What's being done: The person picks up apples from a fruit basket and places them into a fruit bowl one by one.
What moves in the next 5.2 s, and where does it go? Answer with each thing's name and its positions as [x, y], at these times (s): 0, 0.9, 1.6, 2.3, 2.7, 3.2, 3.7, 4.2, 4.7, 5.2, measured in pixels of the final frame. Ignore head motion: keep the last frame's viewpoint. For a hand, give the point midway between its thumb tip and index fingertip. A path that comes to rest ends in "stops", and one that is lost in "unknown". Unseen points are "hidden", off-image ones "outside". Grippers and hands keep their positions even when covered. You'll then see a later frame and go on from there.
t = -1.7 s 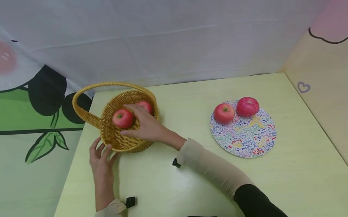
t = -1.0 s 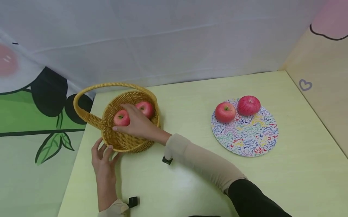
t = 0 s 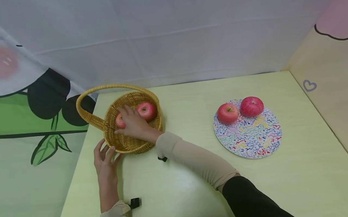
red apple: [124, 121] [124, 123] [122, 124] [121, 121] [122, 120] [124, 121] [125, 122] [132, 124] [141, 124] [154, 123]
right hand: [113, 119] [117, 122] [116, 124] [116, 121] [118, 120] [119, 121] [121, 122] [128, 125] [138, 125] [151, 123]

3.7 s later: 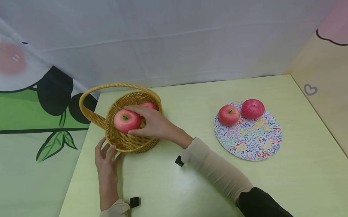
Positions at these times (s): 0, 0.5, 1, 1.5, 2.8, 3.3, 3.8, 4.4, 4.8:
red apple: [127, 121] [134, 123] [144, 123] [156, 122] [189, 118] [201, 120] [215, 121] [235, 123] [248, 125]
right hand: [123, 121] [130, 124] [140, 124] [152, 123] [184, 119] [196, 120] [211, 122] [232, 124] [244, 126]

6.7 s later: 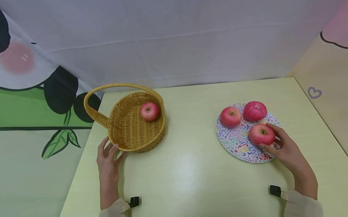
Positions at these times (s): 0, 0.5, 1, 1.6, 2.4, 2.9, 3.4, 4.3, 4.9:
right hand: [257, 134] [261, 131] [260, 127] [226, 127] [174, 128] [156, 129] [144, 125] [139, 114] [140, 111]

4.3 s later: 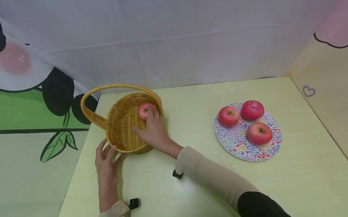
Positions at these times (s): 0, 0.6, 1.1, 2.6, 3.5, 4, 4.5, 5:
red apple: [147, 112] [147, 112] [147, 111] [142, 113] [140, 126] [147, 134] [164, 138] [183, 132]
right hand: [137, 115] [138, 111] [139, 110] [138, 112] [135, 125] [140, 134] [157, 137] [176, 132]

